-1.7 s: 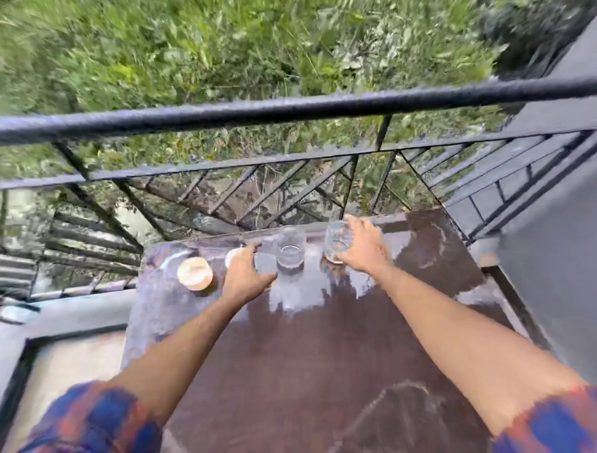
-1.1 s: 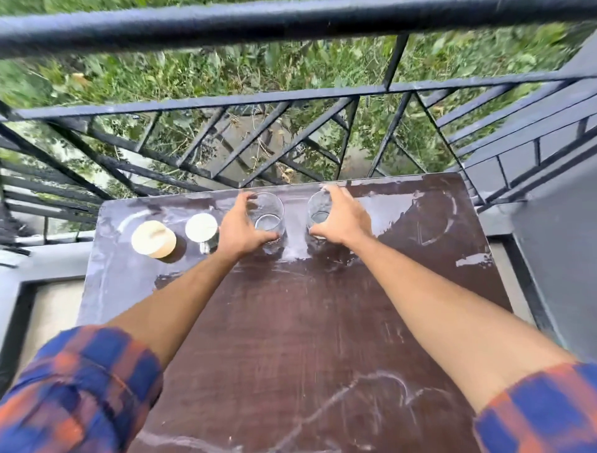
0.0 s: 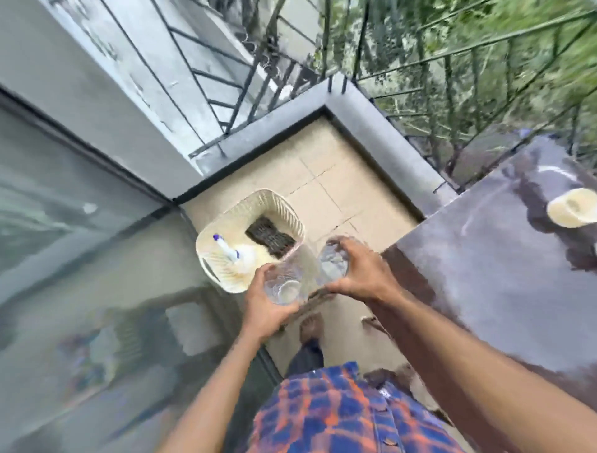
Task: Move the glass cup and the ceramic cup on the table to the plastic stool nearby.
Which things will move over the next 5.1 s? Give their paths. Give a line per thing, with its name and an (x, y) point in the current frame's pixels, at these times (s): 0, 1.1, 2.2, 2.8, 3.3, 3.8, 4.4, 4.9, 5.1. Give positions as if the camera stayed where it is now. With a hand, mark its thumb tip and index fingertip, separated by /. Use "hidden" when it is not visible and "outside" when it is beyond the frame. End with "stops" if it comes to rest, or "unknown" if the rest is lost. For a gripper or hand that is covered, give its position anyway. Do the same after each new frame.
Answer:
clear glass cup: (285, 284) (242, 311) (248, 305) (243, 307) stops
clear glass cup: (333, 262) (277, 297) (273, 292) stops
cream ceramic cup: (573, 208) (573, 208) (573, 208) (573, 208) (573, 208) (573, 208) (525, 216) (301, 303) (278, 316)
small white ceramic mug: outside outside outside outside outside outside (584, 257) (361, 277) (315, 284)
left hand: (307, 304)/(284, 270) (256, 325)/(231, 300) (262, 317)/(236, 297) (251, 303)/(238, 299) (435, 260)/(435, 252) (567, 239)/(545, 196) (551, 236)/(521, 198) (319, 313)/(293, 285) (294, 322)/(269, 300)
right hand: (323, 288)/(329, 242) (276, 317)/(274, 282) (280, 305)/(268, 277) (275, 303)/(272, 283) (488, 325)/(492, 314) outside (582, 260)/outside (354, 287)/(359, 259) (310, 298)/(310, 270)

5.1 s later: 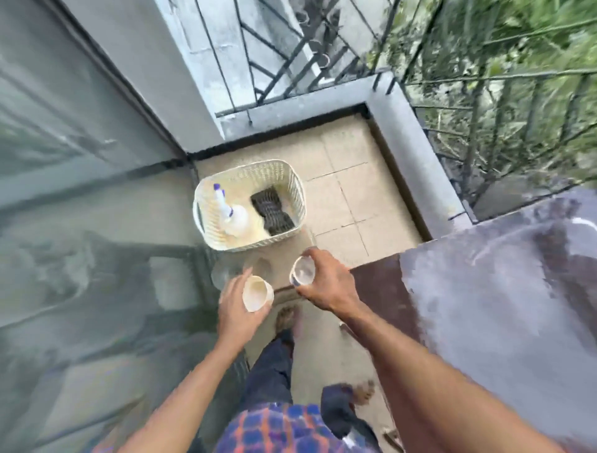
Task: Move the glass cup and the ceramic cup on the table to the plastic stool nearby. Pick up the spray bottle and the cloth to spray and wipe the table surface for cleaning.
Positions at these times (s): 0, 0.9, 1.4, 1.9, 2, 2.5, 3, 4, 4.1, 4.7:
cream ceramic cup: (257, 293) (253, 282) (259, 266) (253, 272) stops
small white ceramic mug: (303, 271) (288, 255) stops
white spray bottle with blue nozzle: (231, 216) (231, 216) (231, 216) (231, 216) (231, 216) (231, 216) (231, 208) (344, 255) (341, 280) (327, 344)
dark striped cloth: (272, 210) (272, 210) (272, 210) (272, 210) (272, 210) (262, 204) (263, 206) (513, 327) (511, 372) (439, 435)
left hand: (271, 304)/(252, 274) (263, 289)/(247, 265) (268, 278)/(254, 255) (251, 266)/(239, 259) (235, 255)/(225, 247) (222, 232)/(207, 198) (240, 200)/(223, 192) (409, 223)/(392, 239) (413, 254)/(389, 266) (406, 315)/(371, 324)
right hand: (294, 283)/(303, 255) (283, 268)/(291, 242) (287, 268)/(299, 249) (293, 253)/(299, 240) (300, 245)/(301, 236) (258, 214)/(263, 198) (270, 214)/(269, 195) (575, 314)/(512, 301) (581, 372)/(516, 348) (490, 450)/(462, 423)

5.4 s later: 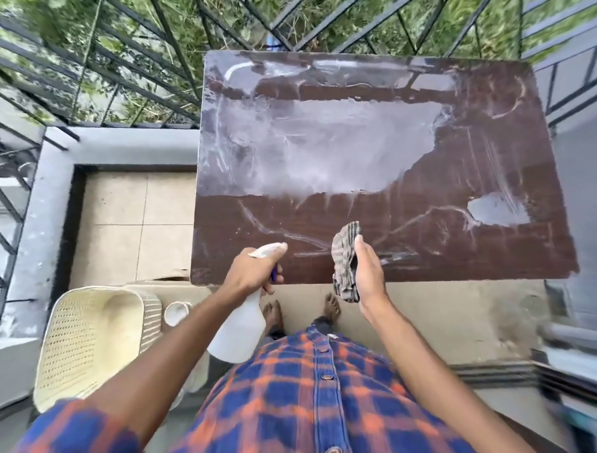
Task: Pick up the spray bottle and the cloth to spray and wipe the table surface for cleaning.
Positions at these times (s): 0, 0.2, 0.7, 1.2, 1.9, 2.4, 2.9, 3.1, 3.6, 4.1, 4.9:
white spray bottle with blue nozzle: (243, 318) (259, 312) (299, 299) (256, 287) (213, 273) (262, 258) (322, 245) (334, 233) (302, 212) (228, 201) (191, 150)
dark striped cloth: (346, 262) (363, 271) (366, 272) (346, 257) (303, 240) (339, 227) (380, 212) (394, 203) (383, 183) (324, 174) (284, 123)
left hand: (286, 245)/(284, 265) (312, 247)/(303, 272) (335, 225)/(333, 246) (265, 208)/(269, 227) (198, 194)/(205, 220) (268, 178)/(273, 198) (340, 172)/(345, 185) (345, 161)/(345, 178) (306, 134)/(297, 161) (226, 121)/(227, 148) (190, 68)/(197, 97)
right hand: (355, 238)/(343, 241) (375, 251)/(365, 249) (379, 252)/(369, 251) (358, 234)/(349, 238) (308, 220)/(301, 220) (348, 204)/(340, 205) (393, 192)/(380, 196) (406, 182)/(394, 184) (395, 157)/(382, 168) (330, 152)/(323, 161) (289, 97)/(283, 111)

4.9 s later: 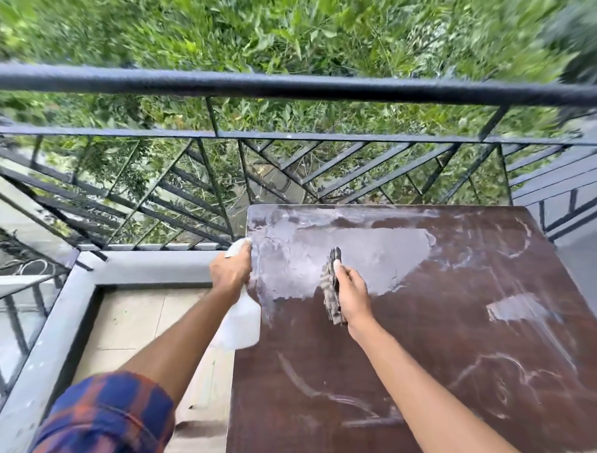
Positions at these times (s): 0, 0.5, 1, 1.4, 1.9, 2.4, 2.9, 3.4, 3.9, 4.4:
white spray bottle with blue nozzle: (239, 308) (282, 300) (340, 291) (356, 286) (364, 281) (321, 256) (253, 264) (215, 290) (269, 281) (291, 296)
dark striped cloth: (332, 286) (365, 279) (405, 271) (420, 266) (431, 243) (395, 210) (324, 210) (247, 225) (337, 227) (411, 251)
left hand: (246, 237)/(246, 255) (294, 233)/(295, 250) (348, 225)/(352, 247) (367, 226)/(370, 240) (376, 231)/(377, 237) (321, 216)/(323, 216) (256, 215)/(261, 223) (221, 235)/(227, 246) (286, 227)/(289, 233) (312, 241)/(315, 244)
right hand: (336, 264)/(330, 275) (368, 260)/(364, 270) (407, 250)/(403, 261) (425, 249)/(418, 257) (430, 229)/(426, 237) (393, 214)/(401, 203) (320, 212)/(327, 198) (244, 236)/(239, 219) (339, 236)/(342, 219) (402, 263)/(420, 250)

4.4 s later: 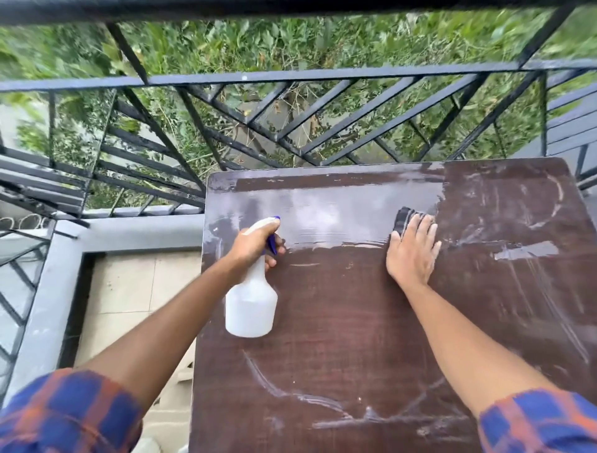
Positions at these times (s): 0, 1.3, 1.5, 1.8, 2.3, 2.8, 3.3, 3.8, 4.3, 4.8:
white spray bottle with blue nozzle: (252, 293) (201, 363) (227, 363) (233, 380) (154, 431) outside outside outside outside outside
dark striped cloth: (406, 223) (286, 270) (379, 265) (419, 289) (229, 319) (222, 386) (441, 366) (429, 405) (250, 417) (190, 447)
left hand: (278, 223)/(282, 227) (221, 280)/(226, 293) (250, 279)/(254, 300) (260, 297)/(264, 317) (169, 340)/(175, 359) (190, 376)/(197, 395) (304, 390)/(312, 412) (287, 424)/(292, 448) outside outside
right hand: (394, 238)/(417, 221) (286, 290)/(289, 258) (375, 282)/(390, 256) (399, 306)/(429, 289) (220, 350)/(232, 313) (235, 416)/(225, 380) (440, 392)/(449, 358) (411, 432)/(435, 403) outside/(250, 410) outside/(191, 446)

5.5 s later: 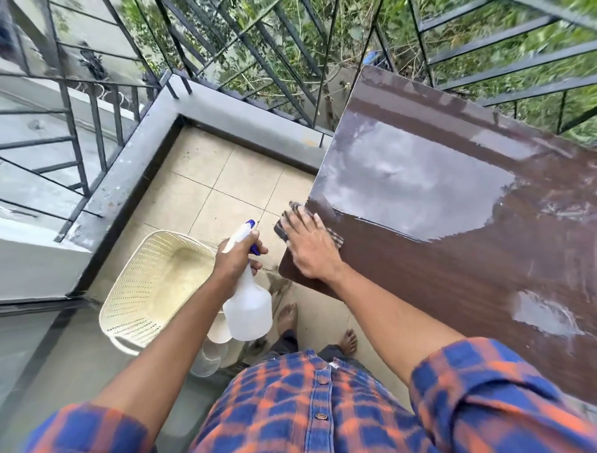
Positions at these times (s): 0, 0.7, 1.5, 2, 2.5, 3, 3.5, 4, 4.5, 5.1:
white spray bottle with blue nozzle: (246, 298) (254, 304) (258, 323) (261, 318) (276, 294) (297, 258) (322, 199) (353, 174) (361, 211) (362, 229)
dark striped cloth: (298, 227) (298, 251) (294, 269) (294, 254) (355, 191) (360, 164) (334, 137) (395, 81) (367, 196) (404, 150)
left hand: (256, 233)/(260, 246) (268, 239)/(269, 253) (261, 256)/(264, 267) (267, 252)/(270, 264) (286, 226)/(289, 241) (304, 194)/(303, 208) (326, 141)/(330, 153) (359, 116)/(364, 127) (369, 150)/(368, 164) (375, 168)/(370, 184)
right hand: (291, 242)/(285, 219) (292, 271)/(284, 243) (304, 294)/(283, 271) (298, 273)/(280, 251) (357, 206)/(353, 184) (361, 178)/(352, 160) (340, 151)/(327, 140) (395, 88)/(391, 70) (374, 215)/(358, 203) (398, 171)/(396, 147)

